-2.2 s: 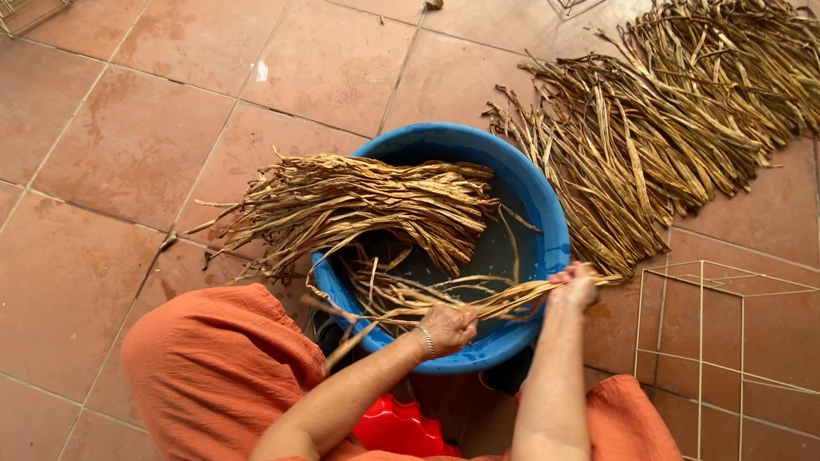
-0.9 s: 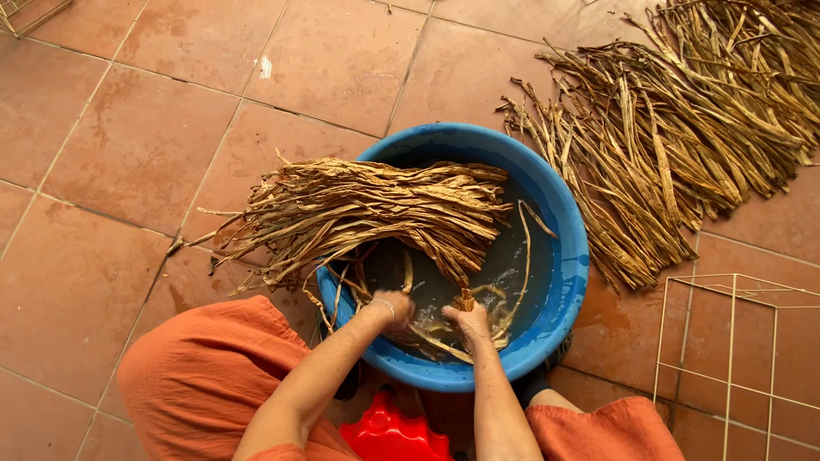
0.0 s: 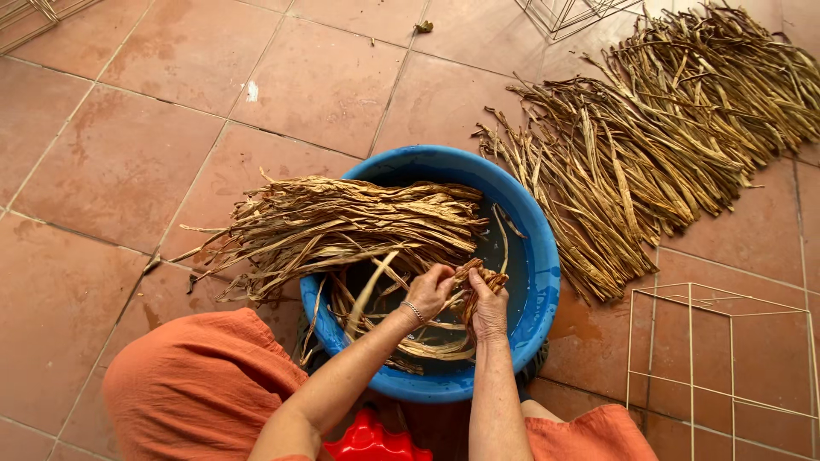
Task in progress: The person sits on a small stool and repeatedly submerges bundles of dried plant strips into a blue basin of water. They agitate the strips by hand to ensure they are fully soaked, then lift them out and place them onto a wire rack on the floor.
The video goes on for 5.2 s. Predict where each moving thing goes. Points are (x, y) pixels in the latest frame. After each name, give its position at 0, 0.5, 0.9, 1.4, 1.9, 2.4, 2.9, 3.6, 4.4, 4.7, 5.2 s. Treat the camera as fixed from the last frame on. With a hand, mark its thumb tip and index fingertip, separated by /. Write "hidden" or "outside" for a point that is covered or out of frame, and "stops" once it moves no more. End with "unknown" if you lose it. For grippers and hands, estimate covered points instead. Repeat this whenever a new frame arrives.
small bundle of dried plant strips: (433, 343) (425, 347) (422, 349) (477, 331) (489, 318) (427, 361) (426, 361) (428, 358) (440, 350) (470, 333) (469, 327)
left hand: (455, 278)/(453, 275) (452, 280)/(449, 285) (461, 296)/(451, 292) (472, 337)/(465, 337) (404, 342)/(402, 340) (403, 353)/(402, 340) (423, 287)/(405, 279) (418, 331)/(427, 322) (467, 311)/(462, 314) (465, 340)/(455, 341) (392, 329)/(403, 304)
right hand: (474, 268)/(472, 267) (454, 268)/(449, 267) (474, 260)/(473, 262) (564, 264)/(565, 270) (621, 275)/(625, 277) (454, 307)/(459, 301) (474, 290)/(475, 296) (435, 291)/(435, 286) (496, 274)/(495, 275) (565, 275)/(564, 280) (546, 261)/(554, 268)

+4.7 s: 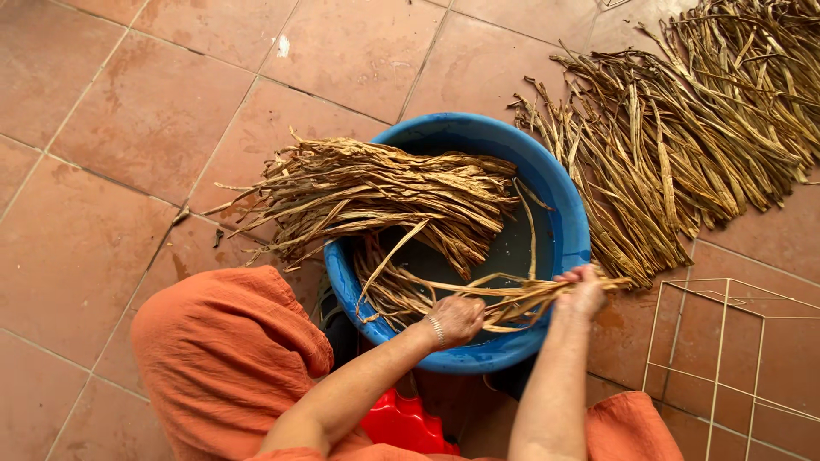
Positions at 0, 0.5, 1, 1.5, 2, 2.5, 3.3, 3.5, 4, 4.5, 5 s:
small bundle of dried plant strips: (487, 310) (488, 303) (441, 332) (442, 333) (442, 327) (448, 326) (453, 307) (483, 299) (517, 299) (533, 289) (487, 303)
left hand: (482, 316)/(472, 316) (409, 299)/(421, 275) (414, 314)/(413, 311) (421, 282)/(427, 275) (405, 273)/(406, 269) (468, 272)/(466, 269) (496, 288)/(488, 288) (498, 309)/(491, 308) (434, 310)/(431, 308) (402, 293)/(417, 268) (439, 317)/(440, 315)
right hand: (592, 260)/(589, 265) (574, 244)/(581, 251) (480, 278)/(486, 280) (483, 280)/(486, 287) (488, 280)/(490, 287) (475, 267)/(467, 261) (531, 253)/(530, 256) (593, 255)/(584, 257) (666, 272)/(664, 274) (677, 249)/(669, 254) (543, 239)/(560, 238)

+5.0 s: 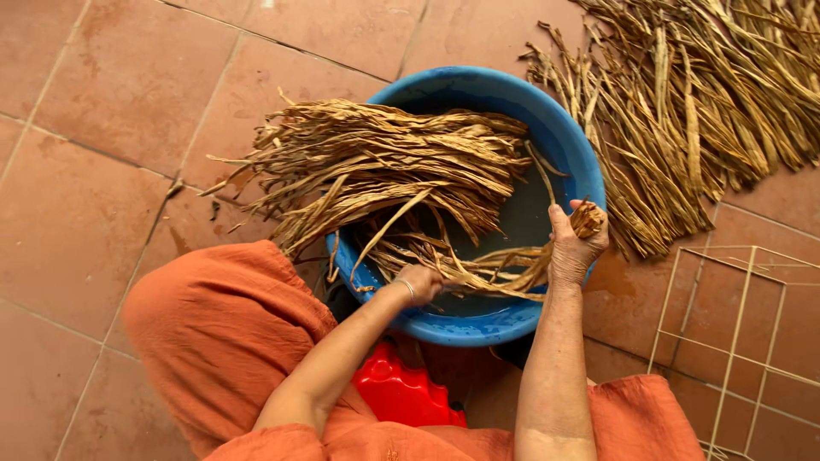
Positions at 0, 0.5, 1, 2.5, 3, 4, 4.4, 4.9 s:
small bundle of dried plant strips: (493, 273) (449, 275) (488, 267) (521, 269) (529, 266) (470, 283) (478, 277) (557, 265)
left hand: (445, 287)/(445, 285) (445, 219)/(449, 234) (479, 262)/(473, 271) (398, 277)/(395, 272) (406, 249)/(411, 246) (473, 237)/(475, 247) (486, 244)/(480, 255) (432, 267)/(429, 269)
right hand: (555, 206)/(573, 205) (448, 202)/(442, 202) (571, 200)/(575, 199) (448, 274)/(454, 264) (480, 242)/(489, 236) (486, 213)/(482, 210) (540, 208)/(536, 209) (684, 214)/(682, 218)

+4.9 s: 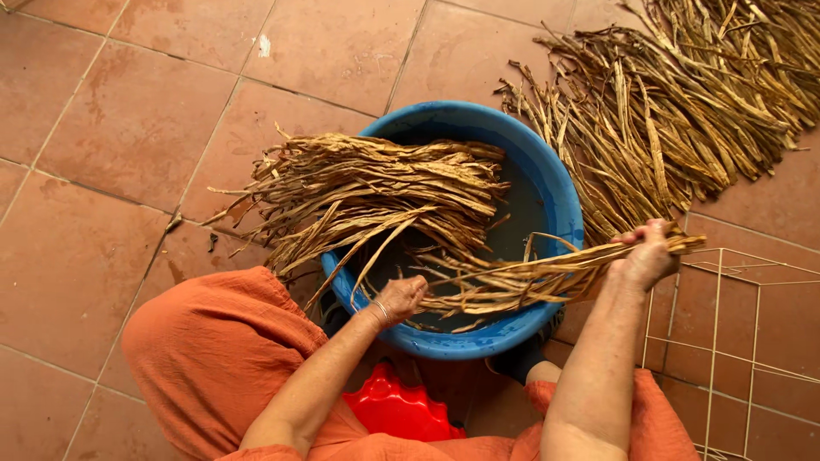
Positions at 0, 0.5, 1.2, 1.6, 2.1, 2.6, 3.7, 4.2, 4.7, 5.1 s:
small bundle of dried plant strips: (545, 278) (494, 290) (469, 312) (458, 280) (446, 243) (445, 245) (451, 244) (450, 209) (410, 199) (344, 167)
left hand: (426, 287)/(423, 289) (433, 287)/(437, 248) (429, 303)/(440, 277) (491, 271)/(488, 211) (456, 207)/(457, 203) (470, 215)/(471, 190) (476, 213)/(483, 199) (472, 145)/(471, 143) (414, 119)/(401, 94) (274, 41)/(288, 57)
right hand: (656, 223)/(654, 226) (539, 227)/(539, 229) (497, 240)/(497, 239) (493, 222)/(486, 190) (467, 204)/(458, 185) (478, 149)/(457, 141) (490, 186)/(500, 163) (416, 225)/(436, 180) (429, 245)/(434, 234) (471, 294)/(470, 289)

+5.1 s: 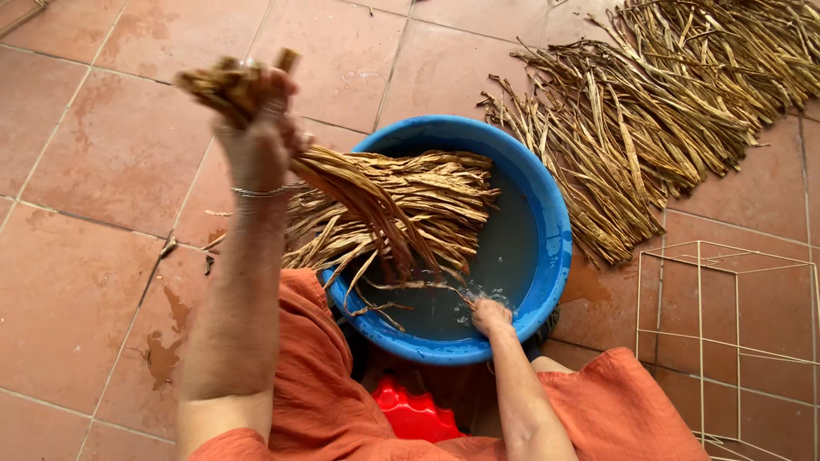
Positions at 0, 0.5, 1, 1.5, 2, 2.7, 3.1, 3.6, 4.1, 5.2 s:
small bundle of dried plant strips: (343, 183) (387, 232) (432, 248) (414, 235) (365, 190) (323, 199) (334, 197) (394, 240) (427, 237) (341, 198)
left hand: (275, 69)/(287, 82) (428, 184)/(422, 183) (458, 222)/(460, 213) (445, 191)/(442, 188) (336, 107)/(334, 111) (244, 93)/(240, 98) (281, 103)/(282, 113) (424, 214)/(420, 208) (462, 220)/(463, 206) (340, 124)/(334, 118)
right hand: (467, 300)/(465, 295) (471, 244)/(467, 234) (465, 209)/(467, 203) (444, 198)/(436, 203) (409, 223)/(410, 235) (442, 296)/(446, 297) (470, 267)/(472, 269) (474, 242)/(474, 246) (483, 205)/(479, 186) (362, 188)/(361, 205)

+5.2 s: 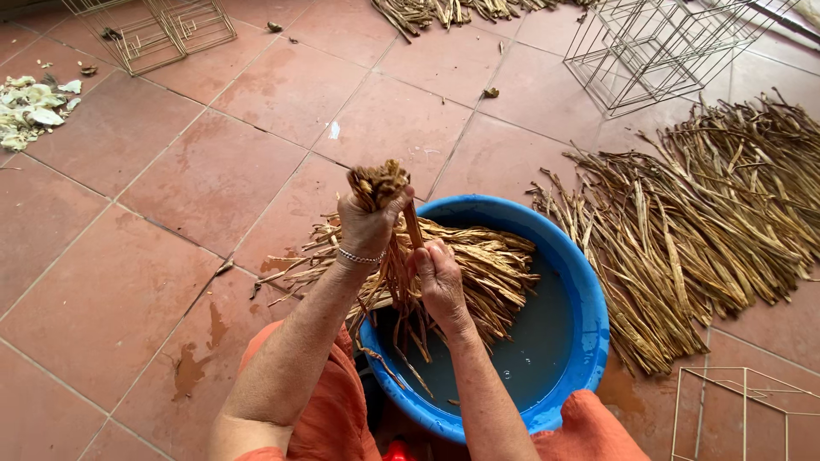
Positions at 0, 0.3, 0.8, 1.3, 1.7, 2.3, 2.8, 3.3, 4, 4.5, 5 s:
small bundle of dried plant strips: (397, 256) (363, 226) (356, 242) (376, 253) (434, 303) (450, 298) (405, 266) (370, 245) (363, 243) (402, 280) (440, 298)
left hand: (411, 193)/(407, 187) (327, 140)/(320, 138) (310, 147)/(304, 147) (377, 174)/(373, 177) (468, 288)/(465, 282) (498, 265)/(494, 265) (414, 180)/(409, 176) (334, 149)/(326, 147) (344, 158)/(342, 157) (437, 240)/(434, 223) (481, 264)/(472, 266)
right hand: (418, 250)/(413, 265) (404, 288)/(403, 305) (458, 356)/(463, 365) (482, 358)/(475, 361) (538, 326)/(533, 337) (491, 271)/(482, 263) (429, 263)/(425, 279) (430, 328)/(431, 340) (467, 350)/(469, 354) (486, 308)/(480, 308) (483, 268)/(469, 264)

